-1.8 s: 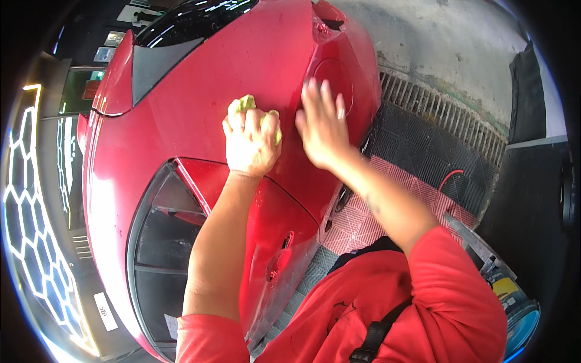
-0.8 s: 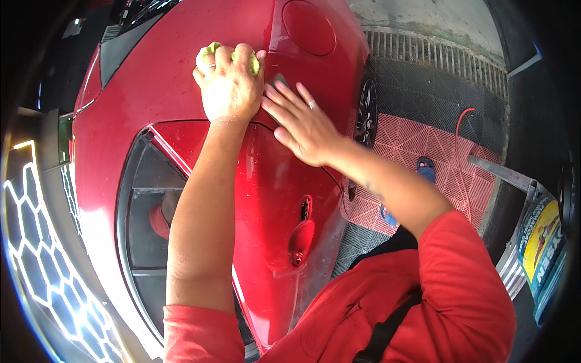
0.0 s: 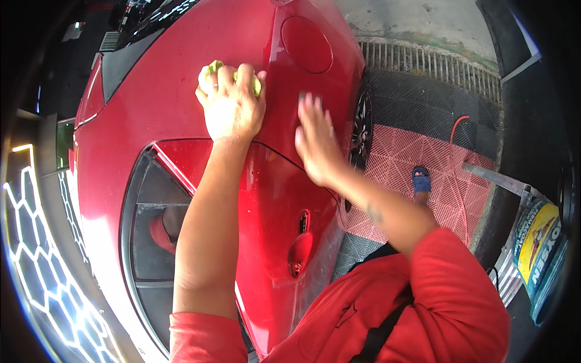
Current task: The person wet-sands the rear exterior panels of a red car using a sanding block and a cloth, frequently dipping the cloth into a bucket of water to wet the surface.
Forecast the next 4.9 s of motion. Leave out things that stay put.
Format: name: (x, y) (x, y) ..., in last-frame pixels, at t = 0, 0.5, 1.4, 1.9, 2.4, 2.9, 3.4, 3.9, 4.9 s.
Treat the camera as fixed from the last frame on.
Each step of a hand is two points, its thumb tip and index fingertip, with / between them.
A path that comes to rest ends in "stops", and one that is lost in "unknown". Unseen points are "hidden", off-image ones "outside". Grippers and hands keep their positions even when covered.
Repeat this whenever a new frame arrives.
yellow cloth: (231, 78) (229, 81) (232, 86) (329, 98) (454, 258) (483, 288) (494, 296) (489, 297) (482, 277)
dark gray sanding block: (308, 101) (307, 133) (313, 140) (416, 138) (467, 240) (496, 278) (506, 284) (499, 284) (489, 262)
left hand: (262, 76)/(248, 70) (259, 78)/(246, 72) (261, 87)/(250, 79) (384, 110)/(369, 107) outside outside outside unknown
right hand: (298, 131)/(304, 102) (296, 152)/(297, 121) (307, 162)/(310, 134) (430, 123)/(408, 115) (474, 257)/(470, 233) (487, 287)/(494, 275) (499, 295)/(506, 283) (488, 296)/(496, 283) (482, 280)/(490, 262)

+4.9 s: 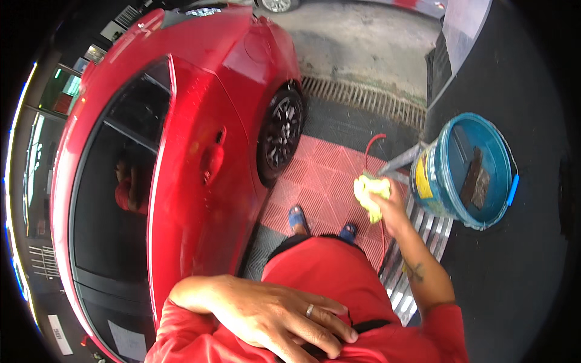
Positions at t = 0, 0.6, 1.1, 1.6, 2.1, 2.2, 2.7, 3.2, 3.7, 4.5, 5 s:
yellow cloth: (370, 194) (409, 138) (246, 229) (239, 241) (234, 250) (244, 245) (461, 169) (456, 191) (493, 129) (228, 50) (206, 66)
dark gray sanding block: (371, 176) (418, 123) (332, 173) (237, 227) (231, 250) (238, 247) (370, 225) (479, 193) (528, 171) (401, 37) (362, 16)
left hand: (300, 358)/(306, 360) (260, 324)/(289, 314) (212, 339)/(218, 325) (226, 259)/(233, 253) (221, 238)/(243, 234) (230, 229)/(250, 227) (464, 173)/(459, 163) (443, 193)/(448, 183) (491, 141)/(497, 118) (234, 55)/(226, 48) (214, 70)/(200, 61)
right hand: (370, 193)/(375, 181) (400, 145)/(414, 138) (240, 231)/(240, 231) (259, 234)/(242, 236) (240, 273)/(235, 250) (245, 268)/(241, 248) (489, 176)/(491, 172) (467, 189)/(467, 183) (532, 184)/(536, 179) (402, 31)/(405, 31) (361, 10)/(363, 11)

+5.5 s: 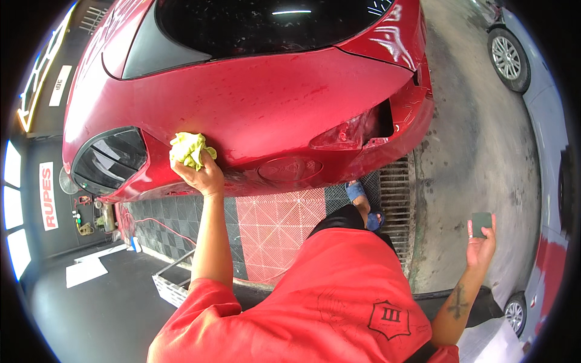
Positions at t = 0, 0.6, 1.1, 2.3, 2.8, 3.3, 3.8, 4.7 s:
yellow cloth: (191, 150) (222, 97) (400, 50) (392, 81) (337, 70) (342, 67) (330, 59) (398, 96)
dark gray sanding block: (481, 225) (489, 159) (491, 103) (453, 71) hidden outside (170, 144) (424, 31)
left hand: (202, 149)/(177, 149) (249, 90)/(225, 77) (423, 64)/(420, 52) (401, 95)/(397, 73) (354, 75)/(344, 55) (360, 75)/(350, 55) (358, 71)/(346, 55) (366, 81)/(375, 70)
right hand: (484, 230)/(491, 213) (492, 164)/(493, 143) (496, 107)/(487, 85) (459, 69)/(441, 53) unknown

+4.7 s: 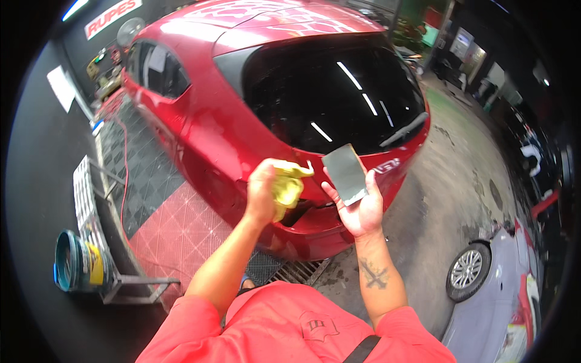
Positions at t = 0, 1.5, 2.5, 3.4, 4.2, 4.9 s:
yellow cloth: (287, 186) (242, 142) (234, 88) (231, 89) stops
dark gray sanding block: (345, 173) (193, 158) (237, 162) (222, 156) (240, 153) (215, 127)
left hand: (275, 164)/(290, 168) (198, 169)/(191, 155) (267, 167)/(234, 154) (249, 162)/(218, 149) (268, 165)/(237, 147) (249, 126)/(215, 120)
right hand: (376, 169)/(349, 155) (246, 136)/(241, 132) (237, 87)/(226, 79) (233, 90)/(226, 80) stops

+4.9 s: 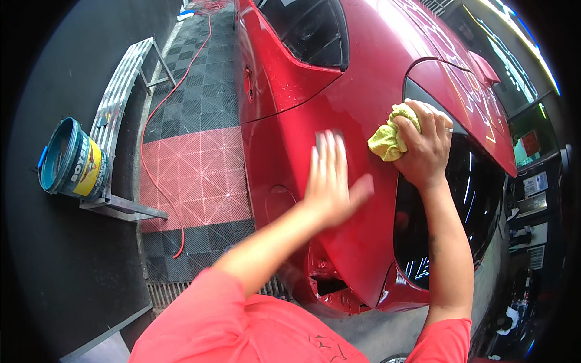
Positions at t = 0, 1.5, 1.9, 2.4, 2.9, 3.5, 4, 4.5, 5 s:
yellow cloth: (391, 135) (388, 133) (390, 137) (393, 138) (406, 101) (456, 156) (454, 154) (455, 159) (455, 160)
dark gray sanding block: (330, 148) (319, 114) (344, 84) (347, 113) (358, 195) (361, 108) (362, 95) (380, 145) (372, 203)
left hand: (369, 184)/(336, 139) (340, 136)/(326, 92) (365, 128)/(354, 80) (375, 155)/(360, 109) (376, 246)/(368, 194) (393, 141)/(368, 96) (395, 117)/(364, 76) (408, 184)/(386, 131) (390, 239)/(381, 194)
right hand: (392, 134)/(397, 119) (386, 132)/(393, 116) (388, 135)/(396, 118) (388, 140)/(392, 121) (419, 101)/(423, 94) (459, 151)/(468, 132) (453, 148)/(466, 133) (457, 153)/(468, 141) (458, 153)/(468, 142)

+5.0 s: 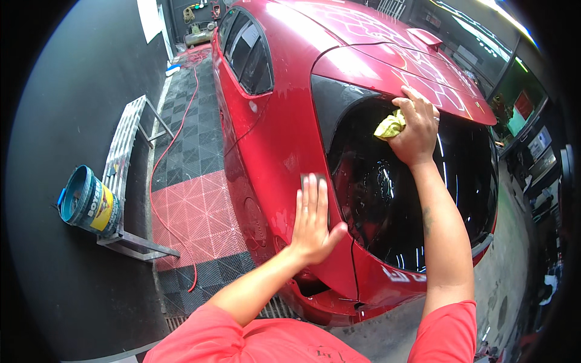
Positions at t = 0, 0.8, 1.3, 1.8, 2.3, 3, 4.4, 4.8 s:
yellow cloth: (390, 126) (387, 109) (379, 166) (305, 194) (337, 159) (339, 159) (321, 177) (387, 157)
dark gray sanding block: (314, 191) (266, 187) (307, 248) (308, 243) (308, 249) (299, 246) (306, 206) (311, 205)
left hand: (345, 222)/(320, 180) (302, 192)/(268, 173) (339, 273)/(314, 239) (345, 266)/(312, 234) (348, 261)/(311, 239) (342, 249)/(299, 233) (348, 220)/(307, 191) (354, 224)/(315, 192)
right hand: (393, 119)/(395, 103) (387, 107)/(388, 80) (361, 187)/(370, 145) (305, 194)/(304, 184) (336, 171)/(330, 159) (335, 168)/(331, 154) (320, 178)/(319, 171) (380, 160)/(386, 148)

